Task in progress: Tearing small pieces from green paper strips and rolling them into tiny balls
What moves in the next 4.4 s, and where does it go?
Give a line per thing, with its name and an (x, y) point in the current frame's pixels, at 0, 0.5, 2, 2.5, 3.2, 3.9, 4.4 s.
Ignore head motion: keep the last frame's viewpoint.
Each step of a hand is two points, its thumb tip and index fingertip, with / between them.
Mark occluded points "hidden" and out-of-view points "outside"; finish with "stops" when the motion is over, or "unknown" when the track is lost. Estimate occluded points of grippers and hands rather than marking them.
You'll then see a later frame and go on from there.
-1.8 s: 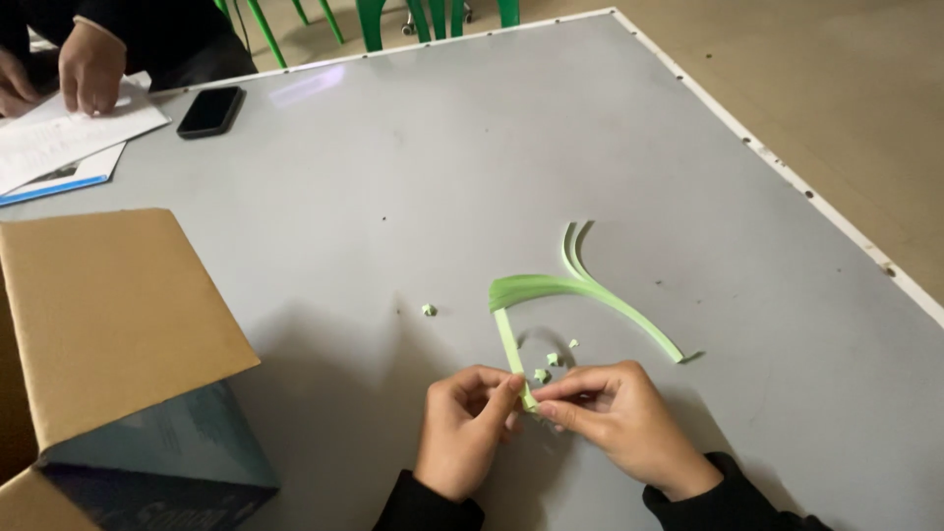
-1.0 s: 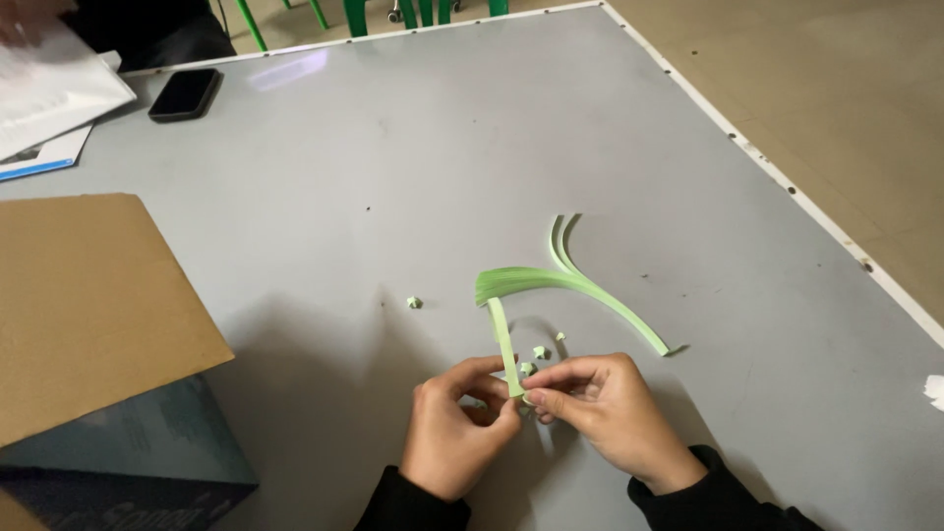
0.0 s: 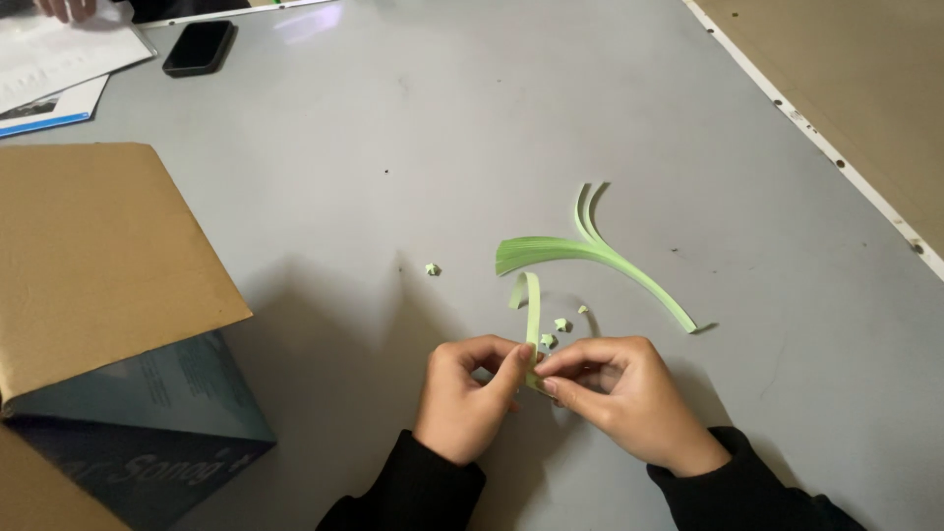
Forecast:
single light green paper strip: (534, 322) (538, 322) (546, 317) (532, 313) (527, 312) (529, 318) (500, 316)
left hand: (531, 348)/(541, 368) (533, 354)/(538, 374) (540, 361)/(542, 368) (539, 358)/(537, 362) (539, 356)/(536, 368) (552, 363)/(543, 370) (531, 346)/(552, 343)
right hand: (545, 382)/(536, 375) (541, 392)/(537, 382) (545, 374)/(556, 358) (548, 371)/(553, 363) (553, 365)/(547, 369) (569, 359)/(554, 369) (586, 332)/(604, 290)

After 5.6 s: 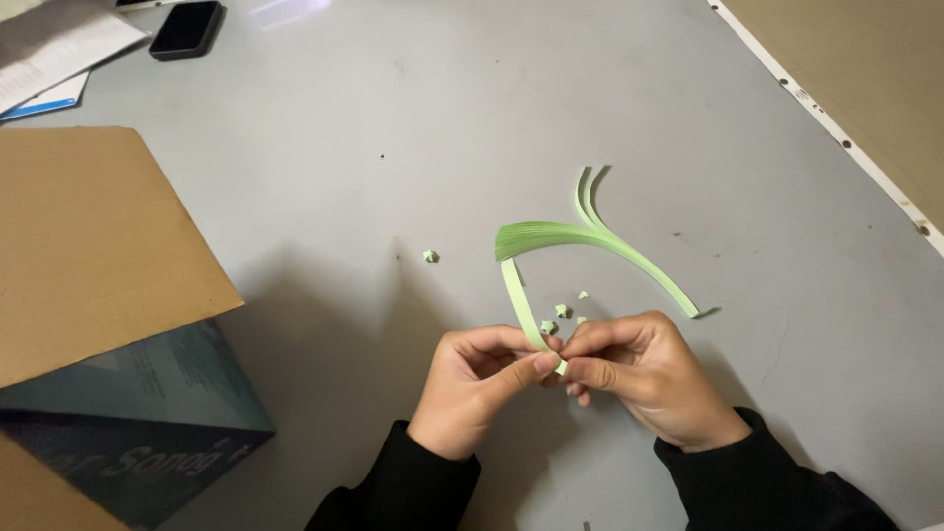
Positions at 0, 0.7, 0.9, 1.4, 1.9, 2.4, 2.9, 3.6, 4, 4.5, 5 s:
single light green paper strip: (527, 317) (531, 307) (542, 307) (560, 305) (553, 346) (551, 341) (556, 339) (553, 343) (555, 349) (564, 347) (551, 342)
left hand: (551, 360)/(556, 355) (551, 351)/(559, 342) (571, 374)/(564, 347) (544, 352)/(554, 348) (537, 341)/(547, 328) (551, 346)/(557, 336) (547, 340)/(556, 331) (539, 336)/(549, 335) (543, 348)/(553, 345) (543, 349)/(561, 346) (533, 332)/(545, 329)
right hand: (564, 370)/(555, 368) (565, 351)/(563, 357) (567, 350)/(569, 356) (603, 324)/(558, 358) (551, 359)/(567, 341) (559, 343)/(557, 346) (559, 339)/(560, 342) (561, 341)/(560, 341) (563, 348)/(564, 352) (559, 352)/(575, 353) (561, 343)/(556, 340)

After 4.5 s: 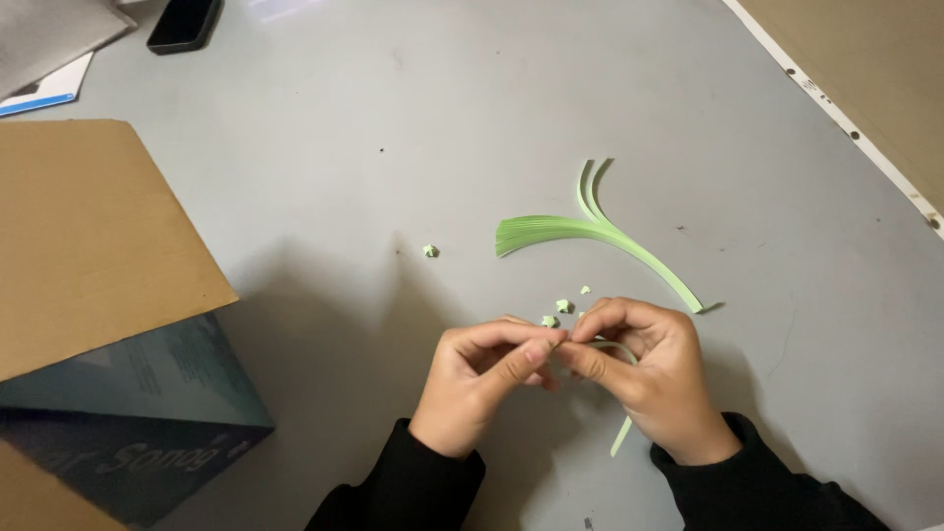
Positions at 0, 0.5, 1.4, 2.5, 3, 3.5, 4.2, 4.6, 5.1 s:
left hand: (544, 346)/(562, 343) (533, 329)/(546, 326) (555, 349)/(558, 326) (545, 344)/(546, 336) (544, 347)/(547, 340) (542, 355)/(559, 353) (533, 335)/(544, 337) (546, 350)/(564, 339) (546, 342)/(547, 335)
right hand: (560, 348)/(577, 349) (562, 339)/(558, 337) (563, 333)/(573, 337) (563, 338)/(556, 334) (565, 339)/(557, 336) (556, 358)/(582, 359) (560, 344)/(559, 341) (560, 342)/(577, 343) (562, 337)/(564, 336)

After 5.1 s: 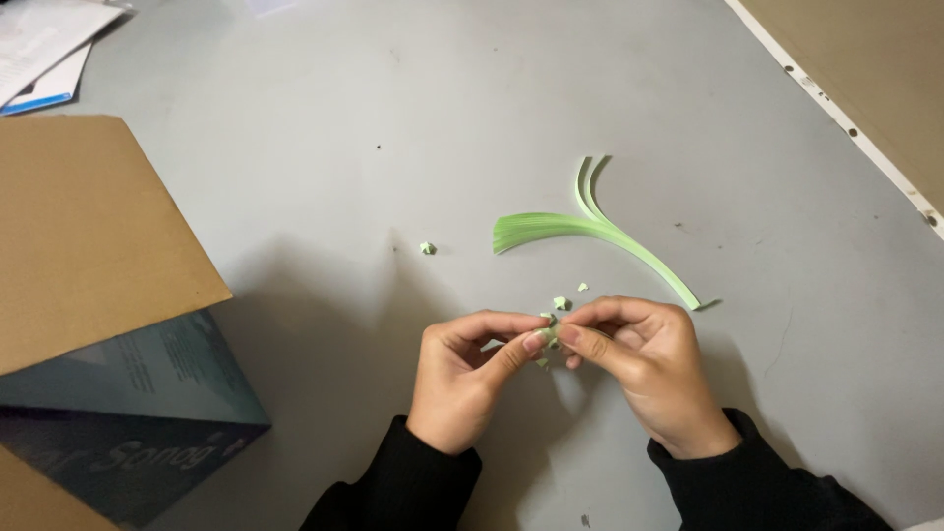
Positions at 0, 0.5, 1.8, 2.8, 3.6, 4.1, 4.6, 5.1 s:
left hand: (544, 339)/(544, 331) (547, 355)/(565, 335) (534, 331)/(551, 323) (532, 339)/(545, 329) (518, 323)/(529, 317) (532, 336)/(548, 340) (529, 326)/(532, 317) (557, 353)/(559, 332)
right hand: (560, 333)/(562, 332) (563, 350)/(574, 346) (556, 331)/(556, 339) (555, 333)/(550, 335) (551, 329)/(544, 333) (548, 337)/(560, 343) (557, 321)/(552, 324) (576, 347)/(571, 356)

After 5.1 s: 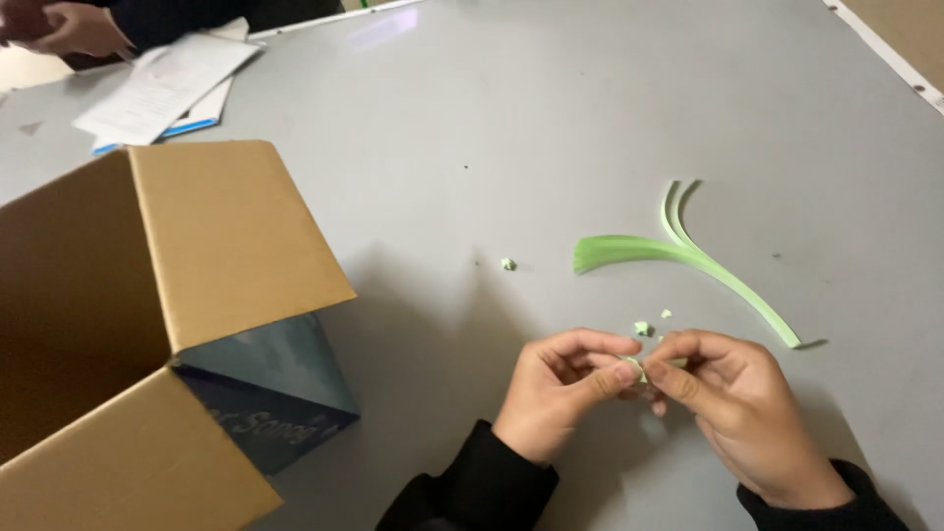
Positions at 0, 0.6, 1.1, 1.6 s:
single light green paper strip: (639, 366) (617, 346) (622, 362) (619, 347)
left hand: (633, 373)/(634, 352) (601, 344)/(610, 340) (614, 355)/(630, 360) (621, 357)/(622, 341)
right hand: (652, 369)/(645, 378) (636, 346)/(626, 356) (630, 356)/(643, 367) (638, 343)/(638, 358)

